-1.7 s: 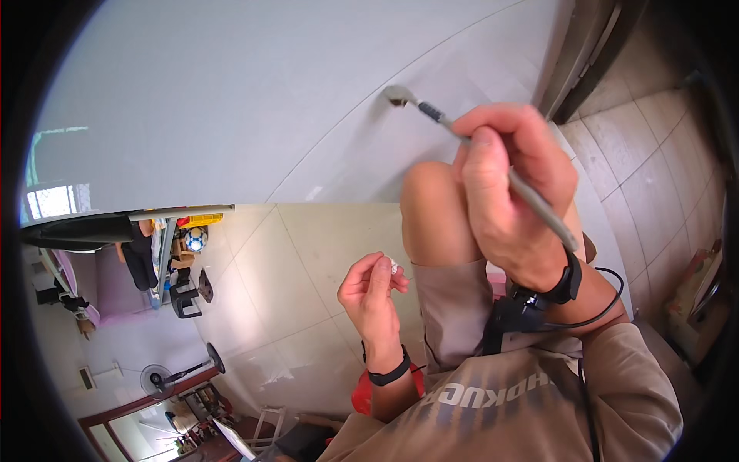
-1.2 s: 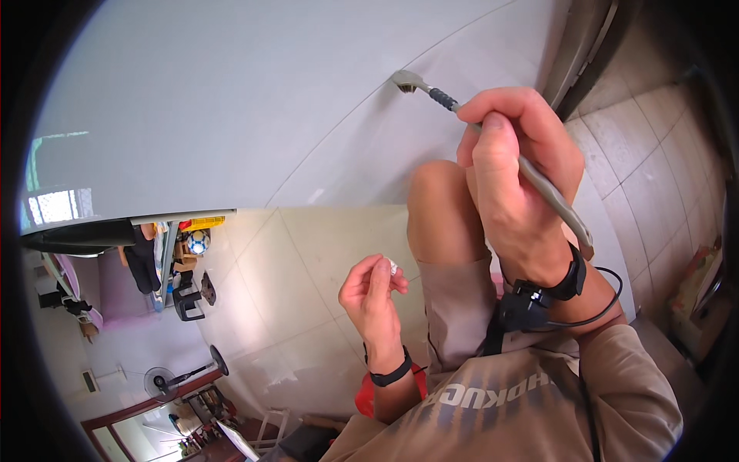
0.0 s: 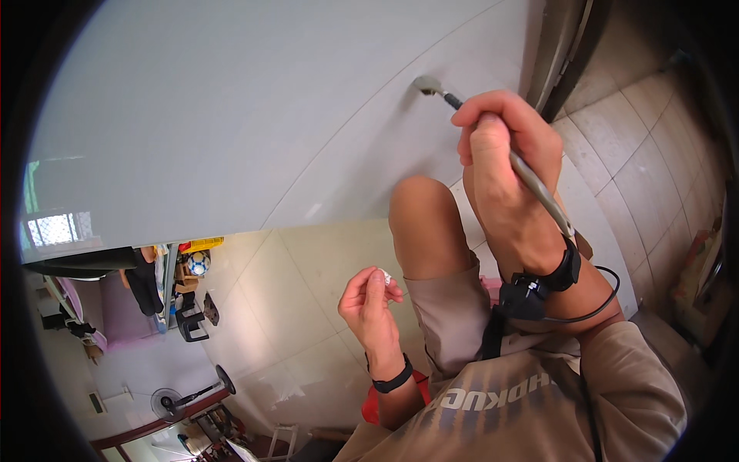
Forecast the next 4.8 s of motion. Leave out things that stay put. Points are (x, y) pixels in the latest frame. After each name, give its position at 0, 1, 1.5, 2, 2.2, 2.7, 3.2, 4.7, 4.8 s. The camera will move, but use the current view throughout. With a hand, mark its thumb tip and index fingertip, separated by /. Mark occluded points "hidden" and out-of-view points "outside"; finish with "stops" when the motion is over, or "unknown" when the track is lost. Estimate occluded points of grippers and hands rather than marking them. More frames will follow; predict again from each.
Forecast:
gray toothbrush: (490, 134) (546, 86) (547, 72) (561, 62) (517, 97) (456, 154) (381, 219) (397, 187) (394, 197)
small white tissue wad: (386, 276) (347, 255) (293, 214) (305, 213) (333, 218) (361, 227) (344, 202) (385, 229) (387, 230)
left hand: (375, 274)/(377, 267) (337, 255)/(340, 248) (285, 217)/(285, 209) (300, 214)/(297, 213) (324, 221)/(323, 220) (355, 229)/(354, 226) (340, 205)/(339, 201) (382, 233)/(382, 230) (385, 230)/(385, 227)
right hand: (482, 125)/(467, 128) (537, 75)/(532, 71) (538, 55)/(539, 50) (585, 62)/(549, 34) (537, 104)/(502, 65) (464, 170)/(437, 112) (395, 222)/(369, 195) (411, 185)/(390, 184) (399, 195)/(382, 194)

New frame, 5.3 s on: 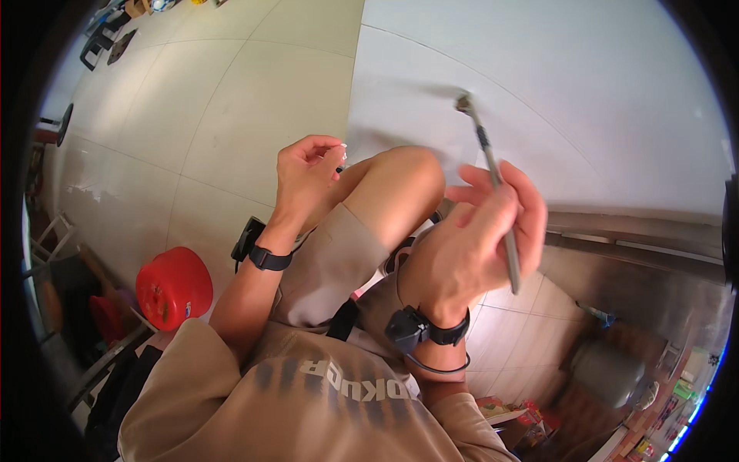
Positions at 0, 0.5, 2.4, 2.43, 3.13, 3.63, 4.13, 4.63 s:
gray toothbrush: (495, 179) (484, 179) (567, 211) (562, 204) (577, 233) (588, 248) (582, 239) (585, 245)
right hand: (495, 186)/(485, 165) (488, 184)/(478, 170) (581, 212)/(565, 200) (581, 212)/(566, 200) (589, 228)/(576, 211) (596, 252)/(591, 227) (598, 260)/(591, 226) (594, 255)/(589, 231)

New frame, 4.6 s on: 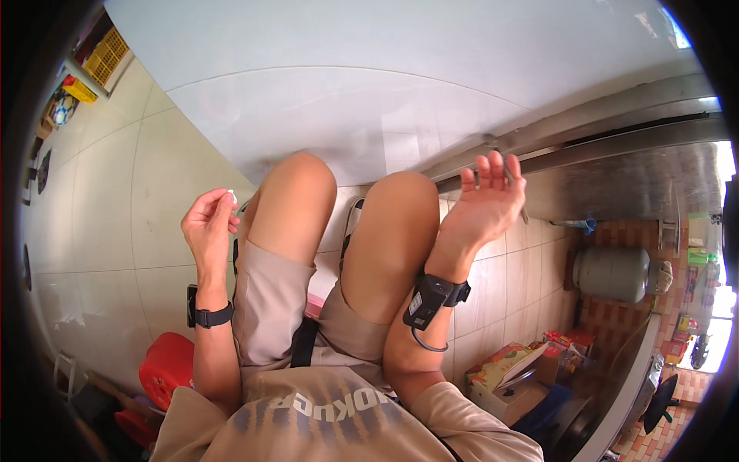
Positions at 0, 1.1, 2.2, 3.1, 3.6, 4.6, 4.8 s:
gray toothbrush: (508, 173) (266, 192) (277, 175) (345, 172) (393, 161) (477, 167) (483, 173)
small white tissue wad: (232, 196) (241, 194) (243, 188) (254, 152) (269, 139) (257, 139) (260, 140)
left hand: (228, 193)/(229, 191) (237, 191)/(237, 189) (238, 187)/(239, 185) (249, 150)/(250, 148) (267, 137)/(267, 135) (253, 137)/(253, 134) (256, 137)/(255, 134)
right hand: (522, 179)/(508, 157) (244, 218)/(249, 170) (271, 175)/(267, 171) (363, 161)/(338, 168) (429, 153)/(393, 154) (499, 169)/(477, 160) (508, 181)/(487, 170)

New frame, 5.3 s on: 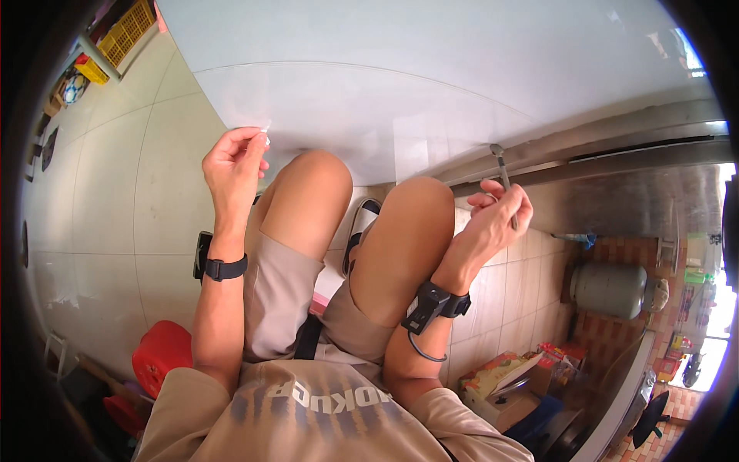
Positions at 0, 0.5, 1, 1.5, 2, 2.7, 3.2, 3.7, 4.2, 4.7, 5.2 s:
gray toothbrush: (506, 182) (486, 174) (481, 174) (455, 160) (374, 145) (289, 167) (287, 171) (273, 171) (323, 164) (402, 163) (458, 171)
small white tissue wad: (266, 139) (260, 140) (266, 139) (278, 141) (278, 145) (260, 148) (260, 150) (259, 154) (265, 153) (285, 146) (296, 145)
left hand: (261, 135)/(261, 131) (255, 138)/(256, 135) (263, 136)/(263, 133) (275, 139)/(274, 138) (275, 144)/(274, 143) (259, 145)/(259, 144) (258, 147)/(258, 145) (255, 150)/(255, 149) (264, 151)/(264, 149) (282, 144)/(283, 143) (294, 144)/(294, 141)
right hand: (517, 188)/(505, 184) (504, 174)/(488, 175) (499, 175)/(481, 170) (486, 154)/(457, 160) (412, 128)/(374, 149) (276, 182)/(280, 171) (278, 192)/(282, 170) (256, 183)/(275, 165) (311, 164)/(325, 154) (415, 164)/(403, 153) (469, 177)/(460, 171)

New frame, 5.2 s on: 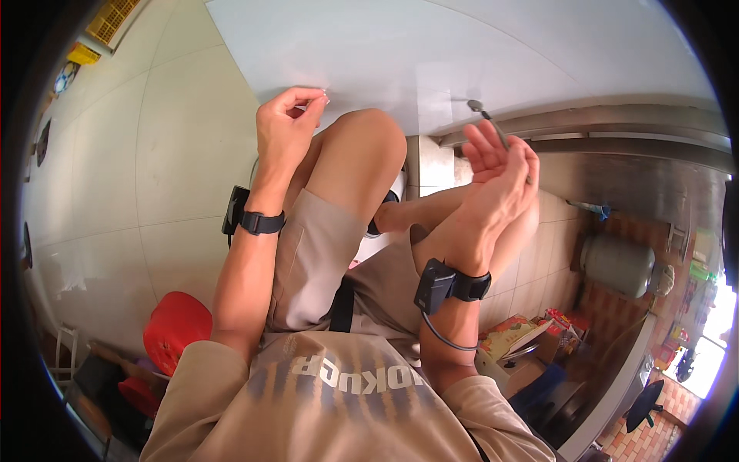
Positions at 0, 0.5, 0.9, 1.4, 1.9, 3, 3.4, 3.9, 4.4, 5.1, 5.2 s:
gray toothbrush: (498, 132) (509, 148) (525, 148) (414, 172) (309, 149) (441, 132) (474, 128) (488, 126) (352, 139) (388, 102) (377, 110)
small white tissue wad: (326, 97) (339, 86) (396, 47) (365, 92) (244, 121) (304, 118) (296, 110) hidden hidden (250, 55) (247, 50)
left hand: (324, 96)/(323, 93) (338, 88)/(335, 82) (387, 51)/(387, 37) (348, 94)/(358, 86) (256, 124)/(259, 120) (282, 146)/(297, 123) (278, 139)/(296, 115) (283, 140)/(298, 119) (272, 132)/(288, 106) (242, 70)/(246, 54) (236, 68)/(243, 51)
right hand: (509, 139)/(498, 132) (531, 161)/(522, 149) (540, 159)/(532, 149) (433, 170)/(427, 163) (319, 183)/(313, 160) (432, 150)/(429, 138) (481, 127)/(470, 128) (499, 125)/(491, 122) (379, 170)/(359, 149) (438, 177)/(411, 146) (423, 179)/(398, 149)

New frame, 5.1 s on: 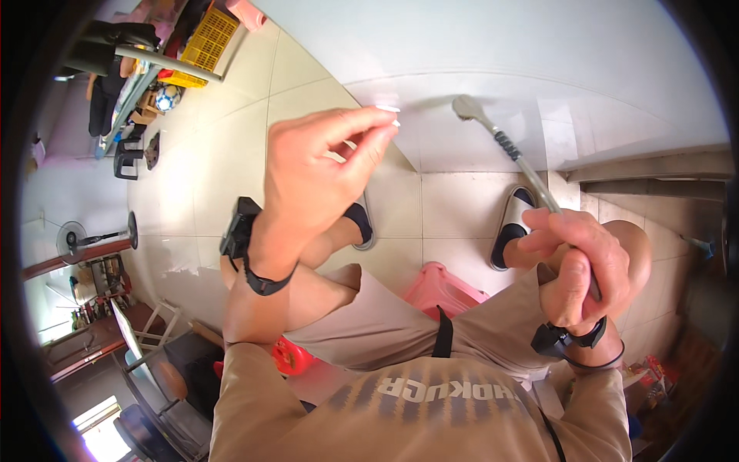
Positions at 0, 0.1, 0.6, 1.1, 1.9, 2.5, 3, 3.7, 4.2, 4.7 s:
gray toothbrush: (529, 173) (520, 181) (497, 181) (551, 163) (527, 162) (541, 168) (616, 163) (565, 141) (471, 144) (519, 131)
small white tissue wad: (390, 114) (386, 109) (401, 111) (324, 103) (336, 99) (369, 105) (350, 95) (361, 95) (336, 98) (284, 98)
left hand: (385, 129)/(386, 113) (379, 127)/(382, 110) (386, 123)/(391, 109) (313, 119)/(309, 96) (324, 122)/(324, 100) (354, 112)/(357, 95) (345, 109)/(344, 90) (356, 108)/(356, 94) (323, 108)/(320, 95) (278, 113)/(273, 95)
right hand: (569, 249)/(549, 222) (556, 250)/(538, 224) (539, 264)/(526, 230) (582, 254)/(572, 219) (565, 242)/(571, 217) (601, 231)/(596, 218) (639, 244)/(645, 225) (578, 229)/(615, 196) (526, 202)/(549, 168) (537, 201)/(566, 170)

